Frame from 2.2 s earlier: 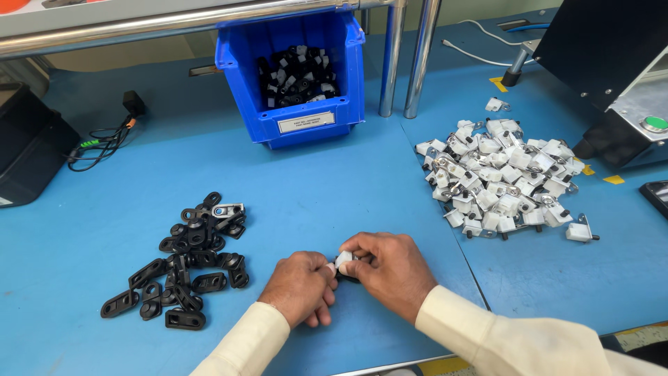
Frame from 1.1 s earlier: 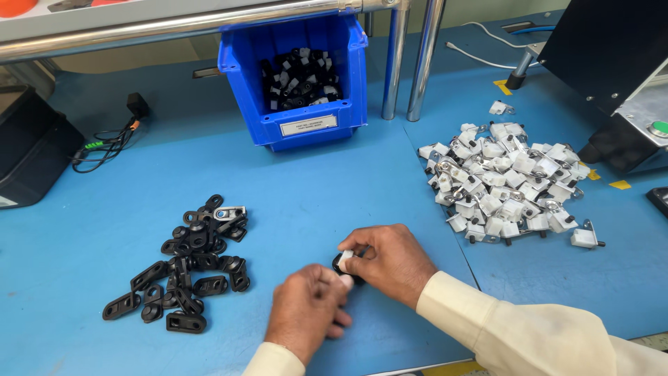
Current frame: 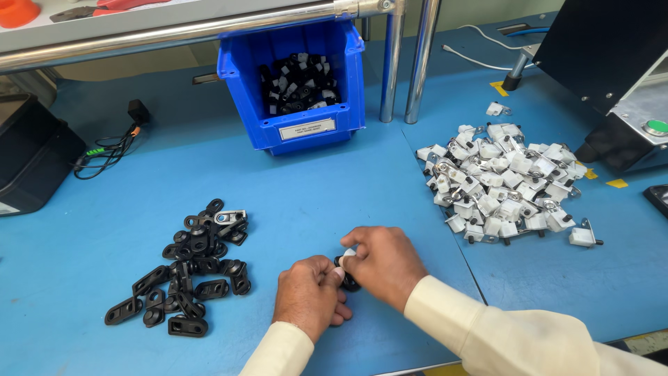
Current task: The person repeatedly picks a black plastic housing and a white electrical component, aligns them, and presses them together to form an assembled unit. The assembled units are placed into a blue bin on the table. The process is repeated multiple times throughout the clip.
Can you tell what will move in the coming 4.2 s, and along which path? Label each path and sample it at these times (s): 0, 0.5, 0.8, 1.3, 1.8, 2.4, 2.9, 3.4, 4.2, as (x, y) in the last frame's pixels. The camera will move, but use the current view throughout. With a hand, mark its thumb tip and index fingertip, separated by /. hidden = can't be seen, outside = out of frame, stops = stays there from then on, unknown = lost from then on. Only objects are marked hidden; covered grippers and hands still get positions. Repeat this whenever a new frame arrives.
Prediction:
black plastic housing: (347, 274) (341, 267) (341, 259) (335, 264) (347, 261) (335, 252) (334, 248) (353, 262) (357, 254)
white component with metal bracket: (348, 257) (343, 257) (342, 250) (329, 256) (342, 258) (330, 252) (329, 249) (353, 262) (358, 254)
left hand: (340, 269)/(344, 282) (346, 269)/(343, 260) (349, 268)/(321, 239) (338, 262)/(328, 250) (350, 271)/(345, 246) (340, 259)/(330, 239) (337, 256)/(322, 240) (339, 253)/(343, 259) (348, 245)/(353, 259)
right hand: (349, 261)/(348, 245) (342, 251)/(346, 249) (340, 248)/(346, 245) (338, 248)/(343, 252) (350, 248)/(352, 260) (348, 258)/(346, 270) (350, 259)/(343, 259) (365, 239)/(358, 253) (370, 235)/(364, 258)

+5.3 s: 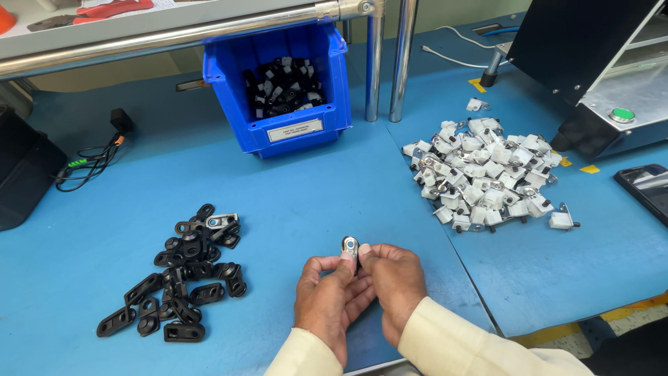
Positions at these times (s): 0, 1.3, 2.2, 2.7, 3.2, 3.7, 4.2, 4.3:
black plastic housing: (350, 252) (353, 258) (358, 271) (362, 264) (363, 259) (355, 254) stops
white component with metal bracket: (350, 250) (353, 261) (362, 272) (361, 264) (364, 257) (356, 252) stops
left hand: (347, 253)/(348, 263) (351, 258)/(356, 264) (368, 275)/(365, 277) (358, 261)/(364, 275) (363, 257)/(365, 266) (361, 253)/(360, 262) (360, 252)/(355, 260) (359, 248)/(359, 256)
right hand: (362, 249)/(355, 262) (358, 250)/(359, 255) (365, 250)/(366, 258) (366, 250)/(369, 264) (382, 236)/(372, 256) (369, 234)/(364, 255) (364, 233)/(363, 252) (369, 228)/(363, 249)

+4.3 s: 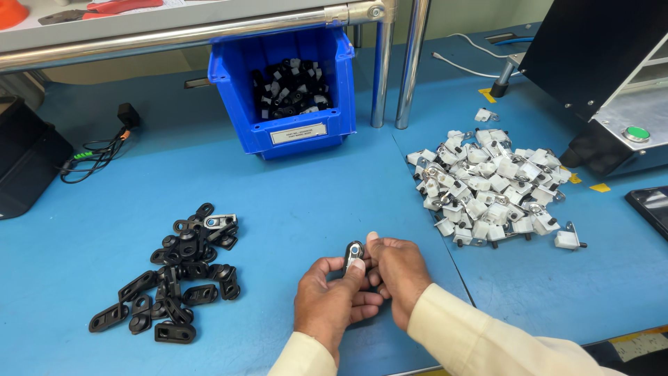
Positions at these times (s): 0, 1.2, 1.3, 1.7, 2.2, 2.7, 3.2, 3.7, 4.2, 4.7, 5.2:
black plastic housing: (354, 257) (345, 253) (342, 252) (339, 250) (345, 247) (350, 250) (349, 256) (348, 258) (348, 260) (357, 266) (352, 267)
white component with metal bracket: (355, 255) (345, 251) (342, 249) (338, 248) (344, 244) (350, 248) (348, 254) (349, 260) (349, 262) (356, 266) (359, 266)
left hand: (358, 255)/(359, 263) (352, 253)/(350, 262) (344, 251)/(349, 261) (337, 248)/(350, 257) (345, 247)/(366, 260) (355, 245)/(370, 260) (356, 258)/(365, 269) (339, 253)/(350, 265) (349, 255)/(356, 268) (341, 252)/(350, 261) (350, 255)/(356, 268)
right hand: (370, 235)/(363, 256) (358, 241)/(351, 258) (363, 243)/(354, 259) (354, 252)/(352, 263) (354, 252)/(360, 265) (367, 257)/(364, 268) (368, 256)/(371, 262) (368, 273)/(366, 256) (366, 276)/(366, 267) (357, 282)/(365, 253) (365, 280)/(365, 245)

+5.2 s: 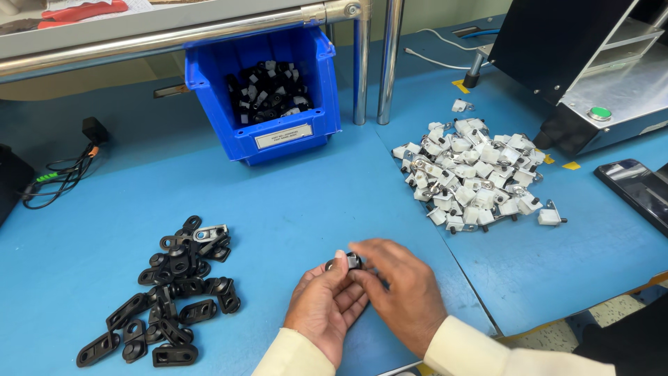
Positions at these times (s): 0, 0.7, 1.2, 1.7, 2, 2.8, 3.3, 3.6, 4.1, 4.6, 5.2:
black plastic housing: (344, 263) (342, 271) (342, 267) (341, 269) (341, 269) (344, 270) (342, 269) (345, 265) (333, 281) hidden hidden
white component with metal bracket: (351, 261) (351, 271) (347, 269) (347, 274) (347, 274) (350, 275) (350, 267) (350, 263) (336, 272) hidden hidden
left hand: (341, 251)/(347, 264) (343, 260)/(345, 265) (357, 265)/(347, 265) (358, 271)/(345, 258) (358, 274)/(344, 256) (361, 271)/(351, 268) (343, 260)/(347, 271) (340, 256)/(347, 266) (309, 275)/(313, 286) (243, 286)/(245, 303) (232, 292)/(220, 264)
right hand: (359, 274)/(356, 239) (361, 268)/(359, 264) (367, 268)/(364, 253) (364, 272)/(364, 254) (364, 271)/(369, 253) (367, 273)/(374, 260) (358, 277)/(351, 249) (359, 276)/(352, 248) (347, 267)/(333, 257) (382, 217)/(381, 200) (403, 201)/(393, 185)

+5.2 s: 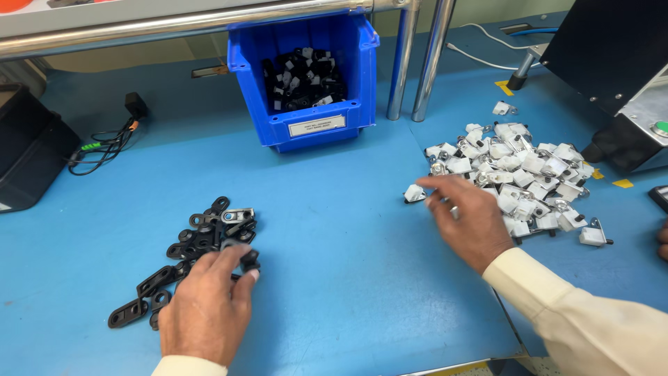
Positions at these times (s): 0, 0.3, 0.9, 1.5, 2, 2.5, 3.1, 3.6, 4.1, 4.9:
black plastic housing: (250, 266) (260, 274) (312, 277) (340, 278) (381, 272) (376, 270) (371, 274) (370, 265) (372, 270) (369, 282)
white component with metal bracket: (414, 193) (414, 193) (398, 207) (391, 239) (376, 254) (370, 257) (365, 268) (367, 260) (368, 256) (359, 264)
left hand: (252, 275)/(243, 246) (262, 287)/(252, 258) (305, 252)/(304, 268) (332, 271)/(326, 274) (362, 267)/(351, 269) (356, 271)/(350, 283) (346, 262)/(350, 280) (375, 278)/(360, 292) (359, 265)/(363, 284) (345, 277)/(339, 292)
right hand: (433, 202)/(423, 184) (420, 195)/(409, 174) (394, 208)/(398, 192) (386, 246)/(388, 227) (371, 262)/(373, 245) (366, 272)/(368, 247) (366, 279)/(361, 263) (366, 268)/(364, 255) (365, 257)/(361, 248) (357, 271)/(354, 251)

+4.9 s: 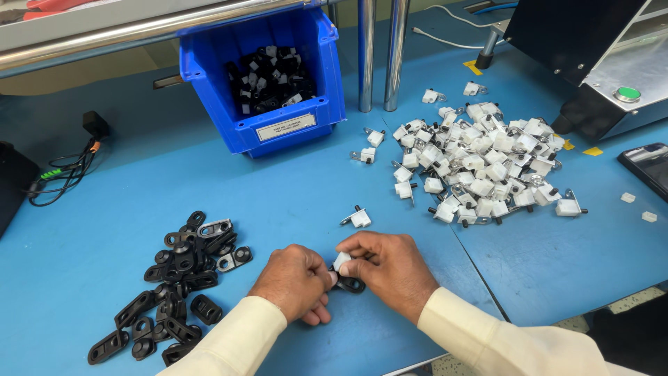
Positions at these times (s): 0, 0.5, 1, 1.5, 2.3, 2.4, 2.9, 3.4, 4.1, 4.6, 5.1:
black plastic housing: (350, 282) (347, 291) (345, 290) (344, 281) (343, 278) (336, 276) (332, 267) (333, 275) (334, 263) (319, 259) (329, 253)
white component with metal bracket: (342, 262) (342, 279) (343, 273) (342, 266) (342, 262) (338, 261) (332, 254) (329, 268) (329, 261) (315, 258) (325, 252)
left hand: (333, 275)/(329, 290) (324, 272)/(332, 288) (331, 277)/(331, 290) (350, 282)/(334, 300) (339, 273)/(339, 287) (338, 274)/(332, 281) (333, 270)/(326, 246) (334, 274)/(327, 257) (340, 272)/(331, 242) (328, 263)/(316, 242) (336, 258)/(325, 237)
right hand: (344, 268)/(340, 248) (351, 279)/(341, 271) (340, 279)/(334, 258) (344, 268)/(339, 258) (343, 266)/(339, 254) (339, 265)/(336, 254) (329, 251)/(332, 247) (328, 248)/(335, 258) (337, 251)/(347, 263) (341, 277)/(328, 258) (335, 251)/(337, 258)

